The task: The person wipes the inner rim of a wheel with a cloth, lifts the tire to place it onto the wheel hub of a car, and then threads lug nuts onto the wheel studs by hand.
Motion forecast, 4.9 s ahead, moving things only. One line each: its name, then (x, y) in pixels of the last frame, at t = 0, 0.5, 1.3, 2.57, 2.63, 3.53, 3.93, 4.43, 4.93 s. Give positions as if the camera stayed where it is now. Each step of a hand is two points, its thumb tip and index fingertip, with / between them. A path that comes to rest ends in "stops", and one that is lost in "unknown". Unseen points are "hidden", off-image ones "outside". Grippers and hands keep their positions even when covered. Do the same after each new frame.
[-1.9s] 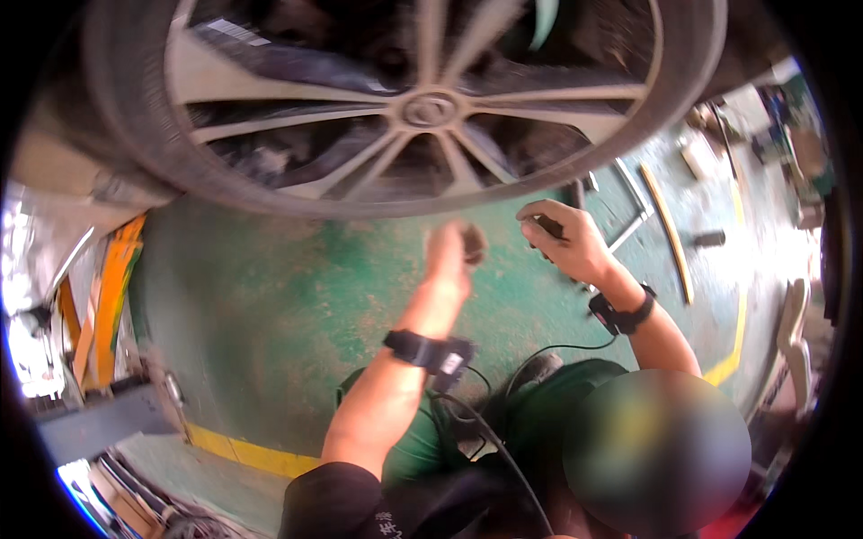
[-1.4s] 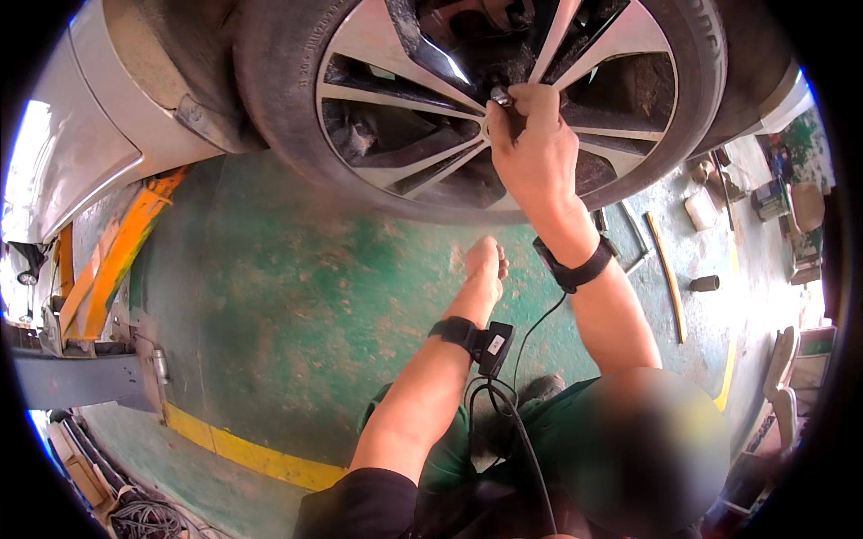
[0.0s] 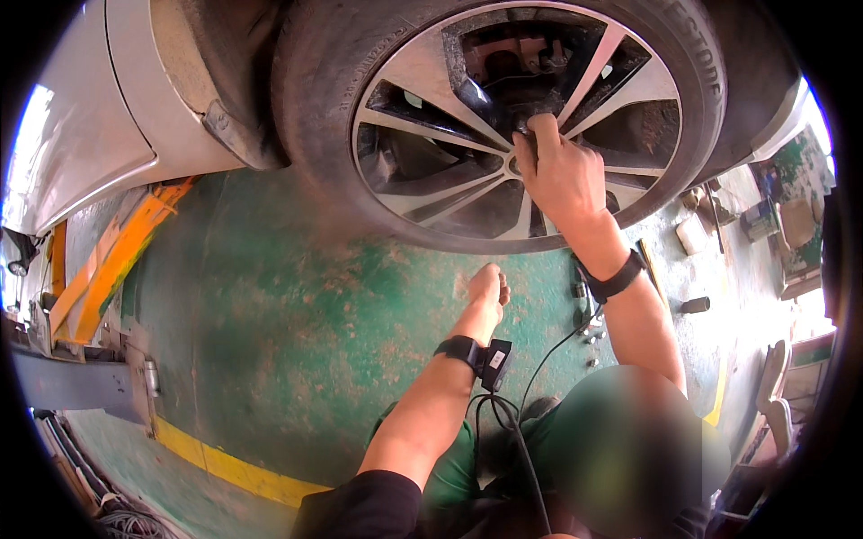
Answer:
chrome lug nut: (525, 125) (525, 124) (525, 123) (551, 122) (561, 125) (529, 125) stops
left hand: (496, 269)/(500, 274) (501, 267)/(506, 274) (511, 266)/(515, 272) (522, 257)/(533, 273) (527, 257)/(537, 272) (514, 266)/(517, 275) stops
right hand: (522, 139)/(539, 133) (524, 132)/(545, 131) (525, 137)/(547, 136) (544, 129)/(548, 113) (551, 131)/(554, 116) (524, 135)/(544, 132) (527, 136)/(542, 130) (527, 138)/(539, 127) (528, 135)/(535, 119)

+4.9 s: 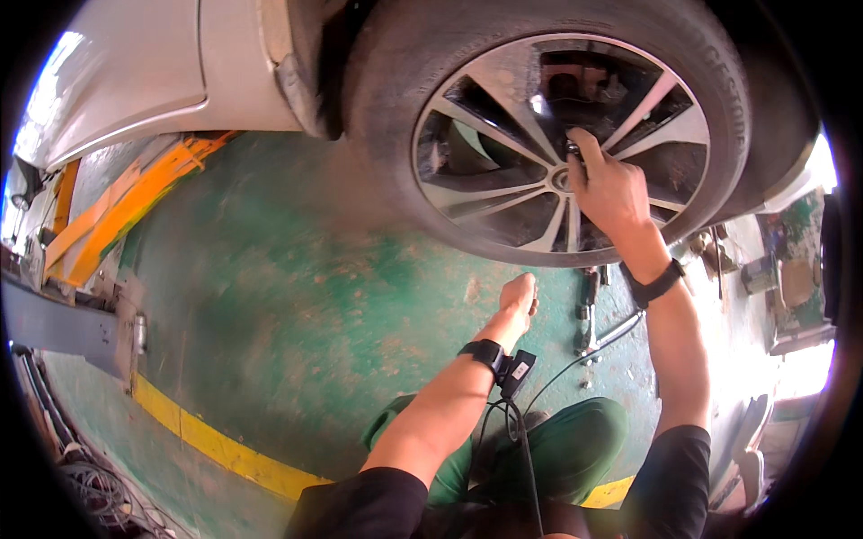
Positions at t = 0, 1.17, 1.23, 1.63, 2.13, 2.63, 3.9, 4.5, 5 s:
chrome lug nut: (585, 361) (585, 361) (585, 361) (585, 361) (585, 361) (585, 361) (585, 361) (585, 359) (639, 268)
left hand: (531, 279)/(534, 287) (533, 273)/(540, 289) (532, 273)/(539, 289) (538, 276)/(541, 288) (534, 280)/(536, 289) (529, 281)/(532, 289) (521, 274)/(525, 286) (534, 258)/(522, 266) (551, 250)/(515, 267)
right hand: (573, 154)/(582, 142) (577, 149)/(589, 143) (580, 147)/(589, 139) (579, 149)/(588, 139) (572, 147)/(584, 139) (571, 150)/(588, 150) (615, 323)/(617, 324) (576, 359)/(581, 359) (627, 270)/(628, 264)

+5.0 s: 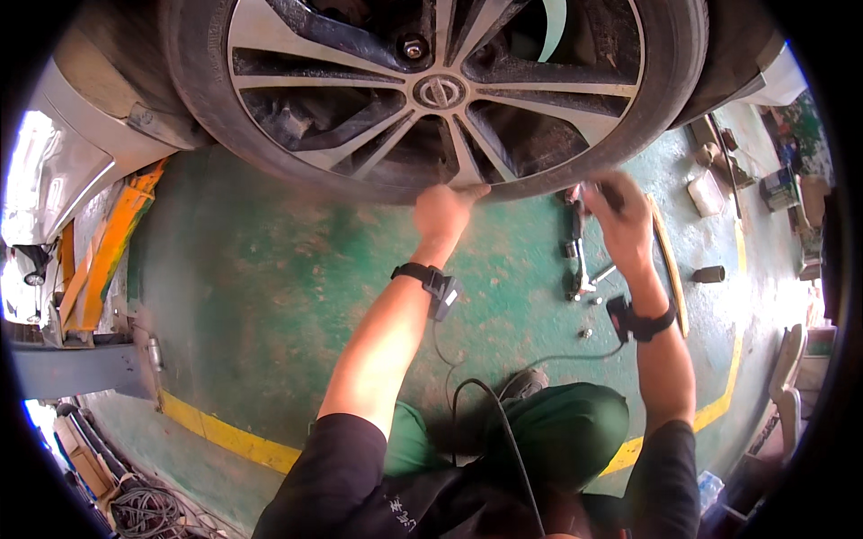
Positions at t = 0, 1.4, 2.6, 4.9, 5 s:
chrome lug nut: (593, 187) (478, 62) (485, 54) hidden hidden
left hand: (497, 184)/(463, 211) (493, 176)/(466, 201) (491, 177)/(465, 202) (490, 175)/(451, 194) (496, 177)/(456, 196)
right hand: (590, 193)/(592, 185) (488, 68)/(504, 56) (488, 64)/(511, 66) (586, 318)/(595, 306) (588, 326)/(597, 313)

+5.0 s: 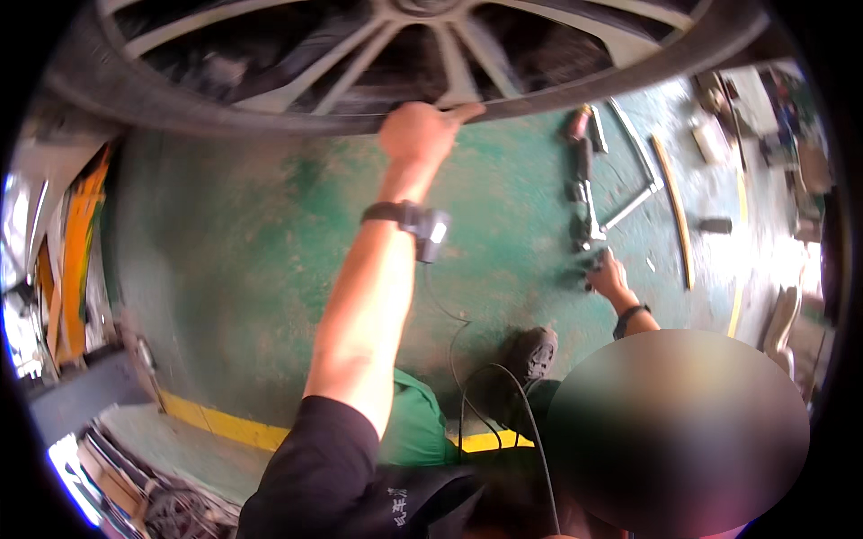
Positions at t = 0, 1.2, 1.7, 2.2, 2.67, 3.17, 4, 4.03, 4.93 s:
chrome lug nut: (589, 284) (400, 38) (400, 35) (396, 44) (394, 44) (389, 41) (399, 36) stops
left hand: (482, 111)/(434, 137) (451, 112)/(437, 122) (452, 116)/(439, 123) (451, 114)/(439, 122) (449, 112)/(438, 120) stops
right hand: (590, 271)/(600, 257) (425, 28)/(417, 37) (425, 28)/(422, 34) (418, 25)/(409, 37) (421, 28)/(406, 42) (417, 25)/(407, 40) (412, 36)/(403, 43) (414, 36)/(405, 42) (414, 26)/(408, 36)

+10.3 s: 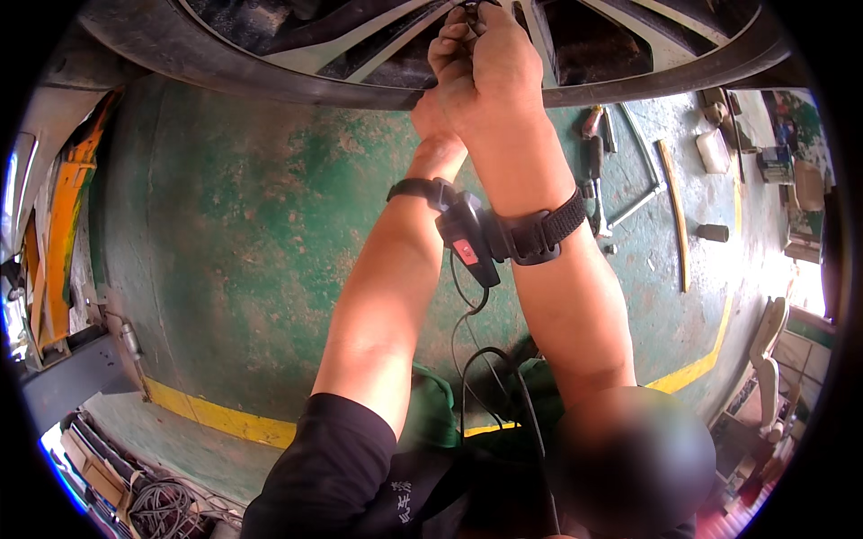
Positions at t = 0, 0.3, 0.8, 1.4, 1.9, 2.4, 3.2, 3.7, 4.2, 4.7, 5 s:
chrome lug nut: (471, 7) (468, 11) (471, 10) (466, 14) (476, 16) (502, 24) (492, 23) (474, 16) stops
right hand: (484, 9)/(467, 13) (482, 10)/(473, 13) (481, 8)/(474, 11) (478, 7)/(469, 14) (485, 10)/(480, 16) (500, 14)/(490, 18) (491, 18)/(493, 27) (487, 19)/(474, 25) (476, 9)/(470, 14) stops

